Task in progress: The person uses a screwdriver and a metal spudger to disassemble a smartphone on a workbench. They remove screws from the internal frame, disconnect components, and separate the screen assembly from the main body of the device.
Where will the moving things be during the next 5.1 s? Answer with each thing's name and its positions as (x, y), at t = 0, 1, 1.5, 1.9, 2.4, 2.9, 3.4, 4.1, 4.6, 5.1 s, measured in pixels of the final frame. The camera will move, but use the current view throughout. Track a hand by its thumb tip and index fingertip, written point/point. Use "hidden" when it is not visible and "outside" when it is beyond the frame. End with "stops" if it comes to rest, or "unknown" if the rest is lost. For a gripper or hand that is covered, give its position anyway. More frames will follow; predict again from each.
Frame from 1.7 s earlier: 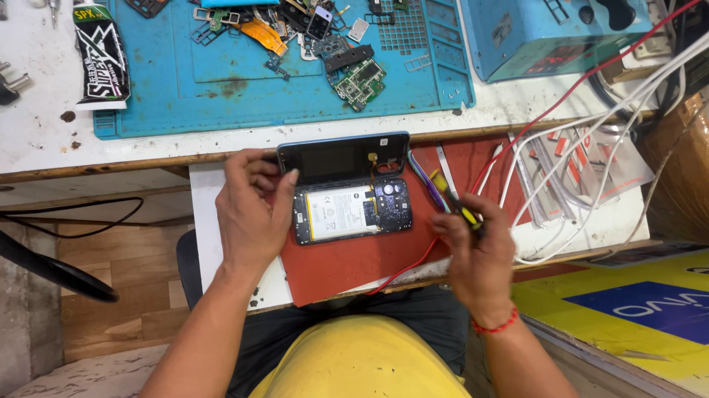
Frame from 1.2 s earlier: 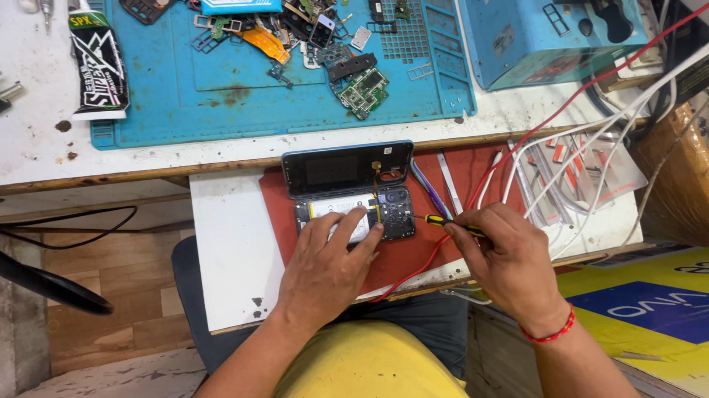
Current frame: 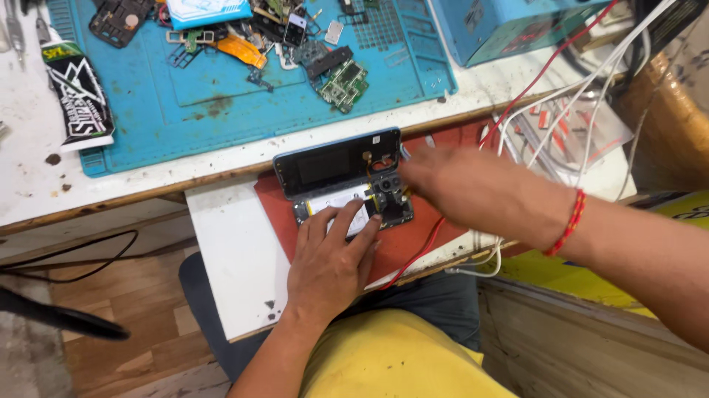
yellow and black screwdriver: (416, 186) (409, 187) (476, 179) (475, 190) (469, 197) (471, 209) (469, 218) (459, 211) (449, 209) (431, 208)
left hand: (372, 242)/(375, 218) (384, 229)/(381, 214) (384, 197)/(383, 198) (385, 198)/(382, 194) (387, 197)/(381, 195) (399, 164)/(388, 161) (412, 75)/(405, 75) (385, 235)/(386, 216) (366, 238)/(381, 219) (364, 235)/(375, 220)
right hand: (421, 190)/(411, 182) (414, 182)/(410, 177) (477, 186)/(484, 172) (476, 200)/(484, 187) (469, 205)/(478, 195) (472, 214)/(479, 207) (470, 224)/(477, 216) (459, 216)/(467, 211) (437, 214)/(454, 203) (439, 222)/(461, 210)

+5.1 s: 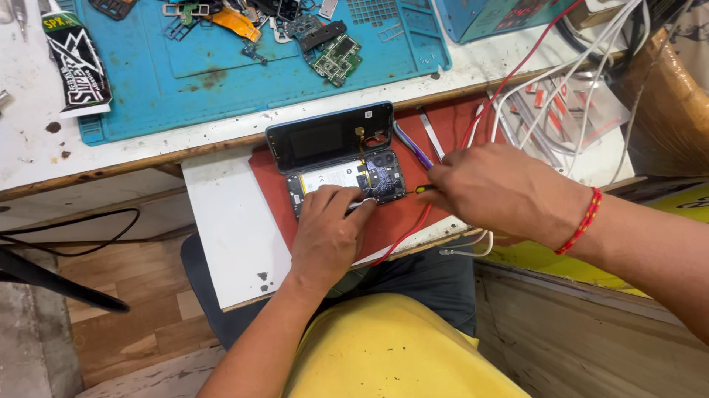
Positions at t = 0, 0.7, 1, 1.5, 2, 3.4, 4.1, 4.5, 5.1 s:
yellow and black screwdriver: (427, 189) (416, 190) (421, 182) (419, 184) (470, 168) (494, 199) (462, 196) (456, 197) (446, 194)
left hand: (361, 216)/(371, 201) (358, 220)/(369, 206) (362, 218)/(369, 206) (398, 203)/(397, 192) (405, 197)/(407, 195) (405, 60)/(404, 52) (380, 216)/(382, 202) (376, 216)/(379, 202) (374, 217)/(377, 203)
right hand: (434, 202)/(456, 191) (440, 190)/(419, 187) (424, 182)/(429, 152) (425, 183)/(427, 162) (471, 174)/(474, 162) (497, 207)/(511, 202) (454, 200)/(470, 196) (448, 199)/(464, 196) (438, 200)/(447, 194)

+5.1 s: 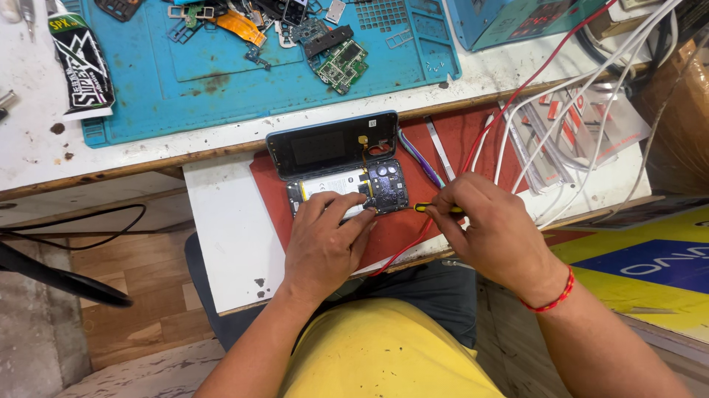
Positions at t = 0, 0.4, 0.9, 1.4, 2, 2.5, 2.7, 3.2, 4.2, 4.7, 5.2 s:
yellow and black screwdriver: (441, 208) (419, 202) hidden hidden hidden (409, 202) (418, 202) (479, 194) (492, 205) (492, 208) (492, 215)
left hand: (368, 225)/(371, 212) (364, 228)/(368, 215) (364, 231)/(364, 218) (366, 229)/(367, 216) (367, 229)/(368, 216) (388, 222)/(391, 208) (393, 212)/(397, 207) (394, 213)/(393, 204) (405, 168)/(399, 160) (437, 86)/(430, 80) (425, 63)/(418, 63)
right hand: (432, 213)/(443, 207) (419, 215)/(432, 187) (425, 214)/(411, 206) (425, 219)/(410, 211) (418, 196)/(407, 176) (417, 198)/(411, 186) (418, 202)/(421, 185) (481, 205)/(490, 187) (492, 214)/(516, 205) (490, 217)/(513, 207) (491, 224)/(516, 217)

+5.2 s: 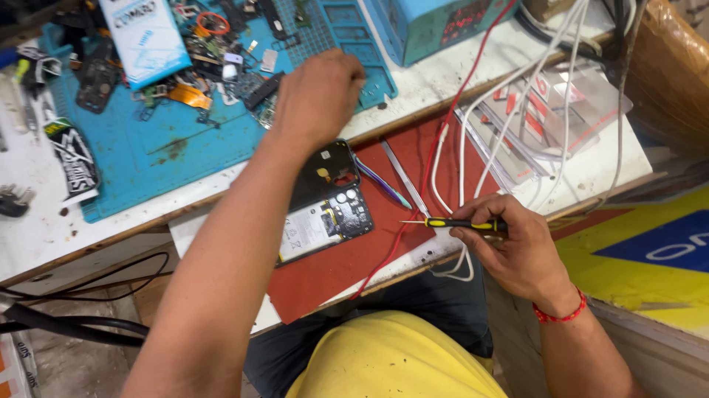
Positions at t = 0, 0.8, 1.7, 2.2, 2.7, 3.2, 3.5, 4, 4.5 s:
yellow and black screwdriver: (456, 223) (432, 189) (388, 232) (382, 227) (356, 242) (325, 245) (328, 242) (332, 242) hidden
left hand: (360, 81)/(356, 81) (237, 124)/(240, 124) (220, 204)/(205, 189) (266, 245)/(243, 227) (310, 268)/(311, 251) (304, 271)/(309, 251) (311, 270)/(314, 251) stops
right hand: (458, 232)/(481, 223) (449, 184)/(463, 182) (392, 240)/(404, 238) (382, 231)/(393, 225) (360, 246)/(365, 238) (352, 260)/(344, 246) (345, 249)/(349, 235) (333, 250)/(347, 224) (327, 256)/(319, 243)

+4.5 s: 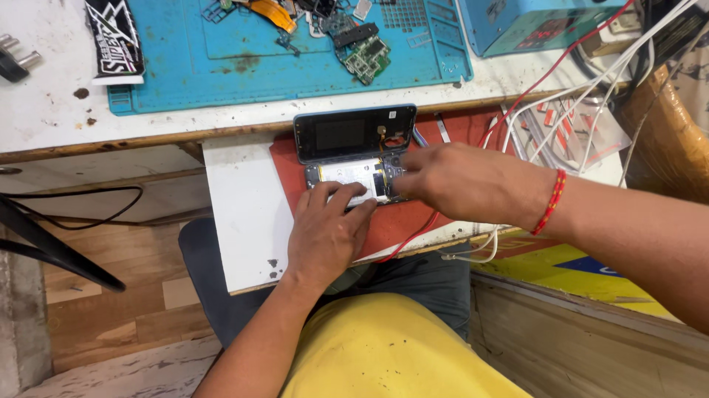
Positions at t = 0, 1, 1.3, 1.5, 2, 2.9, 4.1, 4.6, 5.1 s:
yellow and black screwdriver: hidden hidden (418, 188) (444, 183) (497, 172) (519, 190) (468, 185) stops
left hand: (366, 218)/(372, 204) (367, 221)/(373, 206) (386, 211)/(382, 197) (391, 207)/(389, 199) (384, 203)/(382, 203) (440, 68)/(431, 60) (379, 214)/(370, 189) stops
right hand: (410, 198)/(402, 186) (418, 193)/(401, 183) (414, 185)/(406, 171) (417, 184)/(419, 161) (472, 187)/(491, 170) (480, 208)/(498, 208) (400, 202)/(412, 191) (399, 203)/(420, 202) (454, 147)/(462, 142)

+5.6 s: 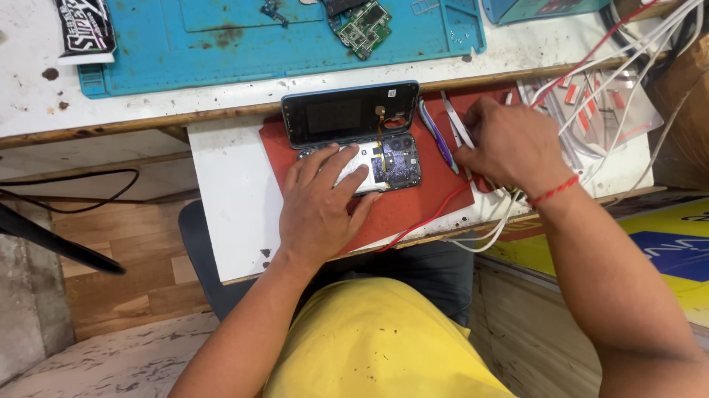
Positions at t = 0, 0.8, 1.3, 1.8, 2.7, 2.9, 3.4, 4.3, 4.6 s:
flat silver metal tweezers: (459, 124) (490, 180) (488, 217) (460, 227) (431, 250) (437, 249) (442, 248) (532, 217) (548, 206)
black plastic motherboard cover: (400, 161) (400, 161) (400, 161) (400, 161) (402, 158) (403, 158) (405, 162) (403, 123) (449, 121)
left hand: (373, 196)/(363, 173) (373, 195)/(362, 173) (375, 196)/(364, 173) (374, 198)/(363, 174) (374, 198)/(366, 177) (376, 198)/(366, 176) (380, 172)/(386, 150) (398, 131)/(396, 121) (437, 139)/(436, 125)
right hand: (463, 146)/(478, 125) (457, 183)/(465, 172) (451, 201)/(442, 192) (425, 200)/(421, 191) (414, 216)/(411, 204) (416, 214)/(415, 204) (417, 210)/(419, 199) (485, 186)/(477, 183) (501, 186)/(486, 187)

